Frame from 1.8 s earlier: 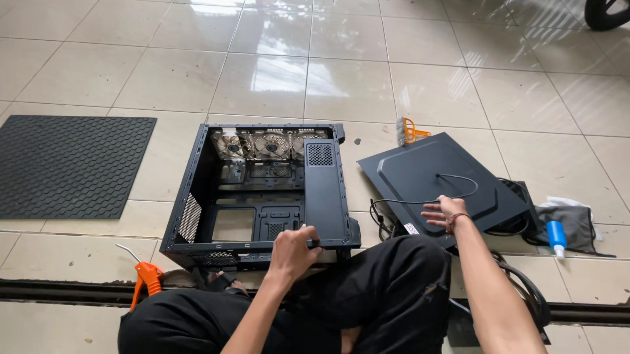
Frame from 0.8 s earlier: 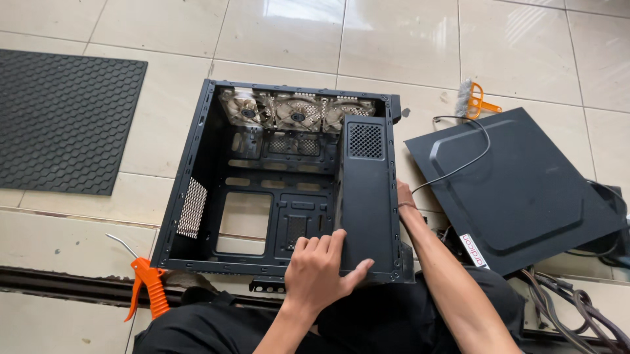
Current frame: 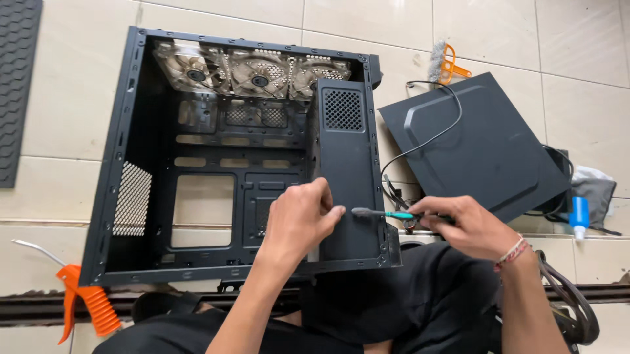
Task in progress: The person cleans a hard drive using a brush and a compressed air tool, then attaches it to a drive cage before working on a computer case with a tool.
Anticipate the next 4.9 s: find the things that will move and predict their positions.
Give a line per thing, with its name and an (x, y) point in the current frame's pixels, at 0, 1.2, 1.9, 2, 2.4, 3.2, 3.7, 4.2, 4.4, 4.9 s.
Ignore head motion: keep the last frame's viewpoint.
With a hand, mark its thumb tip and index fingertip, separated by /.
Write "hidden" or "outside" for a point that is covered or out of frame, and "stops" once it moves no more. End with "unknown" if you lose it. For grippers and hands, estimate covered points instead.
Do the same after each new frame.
green and black toothbrush: (402, 215) (401, 231) (395, 156) (401, 190) (402, 166) (432, 234) (424, 251) (417, 237) (408, 268) (422, 224)
left hand: (339, 212)/(329, 214) (340, 215)/(326, 221) (344, 223)/(350, 221) (344, 222)/(350, 220) (351, 220)/(356, 219) (350, 223)/(351, 221) (348, 222)/(355, 217) stops
right hand: (430, 217)/(415, 214) (414, 254)/(410, 247) (406, 183)/(406, 182) (411, 215)/(412, 214) (413, 194)/(409, 187) (445, 268)/(440, 261) (437, 273)/(429, 264) (432, 263)/(426, 255) (429, 277)/(424, 272) (437, 248)/(434, 244)

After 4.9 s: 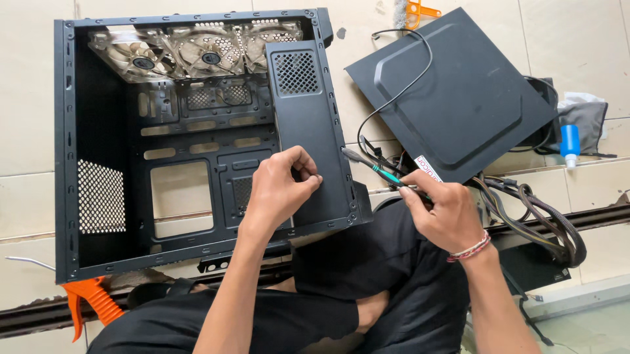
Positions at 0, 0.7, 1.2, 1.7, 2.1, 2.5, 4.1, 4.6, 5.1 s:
green and black toothbrush: (389, 177) (337, 166) (332, 163) (332, 163) (332, 163) (332, 163) (332, 163) (332, 163) hidden
black case side panel: (450, 96) (450, 96) (450, 96) (443, 106) (452, 105) (514, 134) (386, 310) outside outside
left hand: (315, 185)/(318, 180) (338, 178)/(334, 175) (383, 189)/(380, 191) (427, 165)/(398, 152) (427, 165)/(392, 142) (476, 166)/(425, 139) (257, 351)/outside outside/(235, 340) outside
right hand: (405, 198)/(402, 195) (341, 198)/(340, 172) (432, 201)/(433, 196) (458, 192)/(457, 191) (466, 174)/(471, 184) (528, 207)/(540, 189) outside outside outside

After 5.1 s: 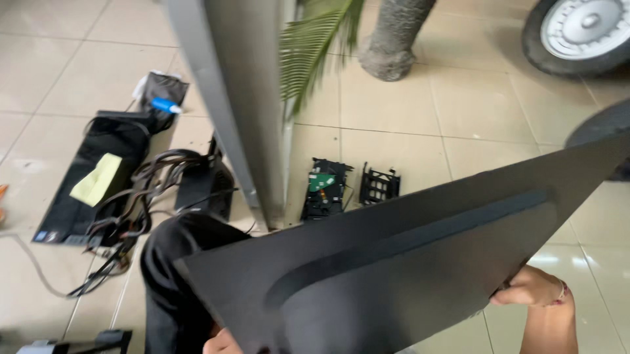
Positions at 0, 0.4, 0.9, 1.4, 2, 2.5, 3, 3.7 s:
black case side panel: (413, 280) (497, 244) (491, 265) (478, 255) (451, 216) (435, 190) (438, 189) (432, 197)
left hand: (291, 335)/outside (415, 222)/(386, 236) (440, 266)/(431, 247) (433, 292)/(425, 247) (393, 282)/(415, 262) (402, 282)/(403, 254) (454, 237)/(462, 217) (431, 172)/(433, 154)
right hand: (495, 305)/(498, 305) (578, 312)/(564, 288) (548, 308)/(535, 317) (539, 300)/(539, 308) (515, 242)/(513, 241) (480, 249)/(494, 238) (473, 253)/(491, 243) (472, 257)/(491, 245)

